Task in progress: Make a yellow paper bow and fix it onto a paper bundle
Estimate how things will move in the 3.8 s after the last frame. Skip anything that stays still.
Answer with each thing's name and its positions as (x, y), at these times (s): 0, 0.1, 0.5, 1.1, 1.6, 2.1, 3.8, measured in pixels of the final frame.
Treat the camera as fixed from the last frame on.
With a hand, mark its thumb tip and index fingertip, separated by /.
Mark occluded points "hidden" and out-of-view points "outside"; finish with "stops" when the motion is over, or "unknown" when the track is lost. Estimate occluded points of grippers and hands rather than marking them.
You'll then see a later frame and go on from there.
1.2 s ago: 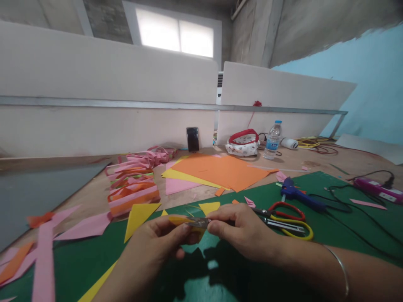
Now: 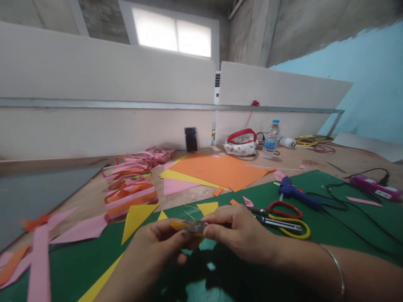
folded yellow paper piece: (188, 232) (188, 232) (190, 234) (194, 237) (200, 246) (202, 252) (188, 234)
left hand: (201, 228)/(200, 233) (202, 229)/(201, 235) (202, 228)/(202, 236) (204, 233)/(204, 240) (204, 237)/(202, 246) (206, 242)/(203, 250) (188, 220)/(188, 227)
right hand: (204, 230)/(193, 240) (203, 232)/(192, 244) (204, 232)/(196, 245) (204, 233)/(196, 247) (205, 233)/(198, 246) (204, 234)/(200, 254) unknown

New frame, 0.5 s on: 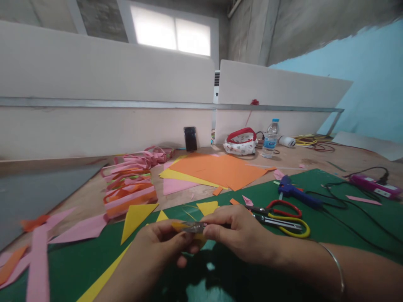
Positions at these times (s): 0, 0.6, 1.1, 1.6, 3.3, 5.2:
folded yellow paper piece: (189, 233) (193, 237) (200, 246) (201, 252) (187, 234) hidden
small pink thread snips: (199, 227) (197, 230) (198, 230) (198, 233) hidden (243, 167)
left hand: (201, 228)/(202, 236) (203, 233)/(203, 239) (203, 237)/(202, 245) (205, 242)/(203, 250) (188, 220)/(187, 226) unknown
right hand: (204, 232)/(195, 244) (204, 232)/(196, 246) (204, 233)/(197, 245) (203, 234)/(200, 254) unknown

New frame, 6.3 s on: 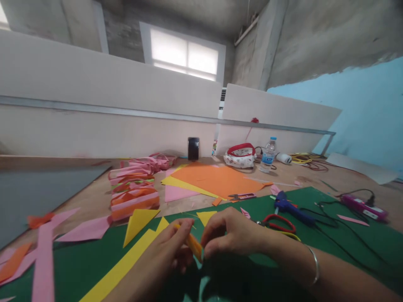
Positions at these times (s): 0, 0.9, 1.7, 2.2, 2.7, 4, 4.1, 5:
folded yellow paper piece: (193, 242) (197, 235) (195, 231) (197, 232) (194, 229) (202, 251) (203, 250) (202, 255)
left hand: (196, 217)/(197, 225) (201, 234)/(200, 233) unknown
right hand: (202, 257)/(201, 250) (210, 225)/(209, 230) (212, 230)/(200, 227) (215, 231)/(198, 230) (201, 229)/(203, 235) (200, 239)/(204, 245) (200, 238)/(205, 245) (203, 237)/(210, 242)

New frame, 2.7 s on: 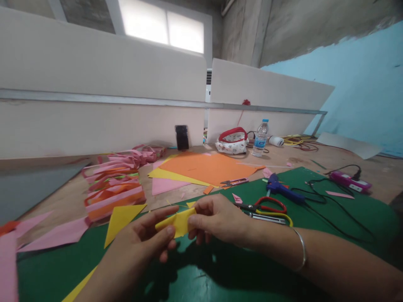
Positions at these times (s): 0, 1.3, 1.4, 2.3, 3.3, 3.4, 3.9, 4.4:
folded yellow paper piece: (178, 223) (188, 245) (188, 245) (188, 250) (179, 218) (178, 216) (186, 231) (187, 230)
left hand: (183, 226)/(178, 210) (191, 233)/(184, 250) (193, 236)/(185, 254) (191, 234)/(188, 249) (180, 219)/(172, 222) (178, 219)/(170, 222) (190, 222)/(183, 249) (187, 219)/(177, 251)
right hand: (186, 223)/(189, 229) (186, 233)/(190, 239) (185, 233)/(191, 240) (188, 231)/(196, 235) (182, 254)/(198, 236) (188, 219)/(194, 210) (190, 216)/(193, 227) (192, 214)/(197, 223)

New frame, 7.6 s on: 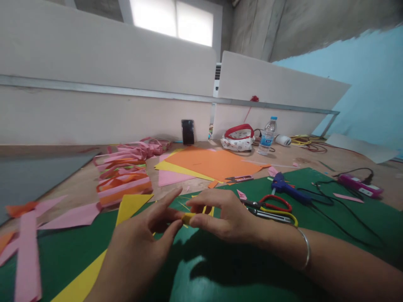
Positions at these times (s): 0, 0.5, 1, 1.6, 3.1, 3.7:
folded yellow paper piece: (188, 219) (192, 210) (192, 213) (198, 222) (189, 216) (190, 212)
left hand: (186, 219)/(180, 187) (192, 217)/(187, 203) (192, 216)/(190, 229) (197, 228)/(191, 240) (188, 217)/(189, 229) (192, 220)/(187, 227)
right hand: (189, 221)/(184, 214) (195, 204)/(191, 207) (195, 207)/(189, 211) (195, 211)/(193, 218) (199, 214)/(193, 218) (194, 228)/(193, 228)

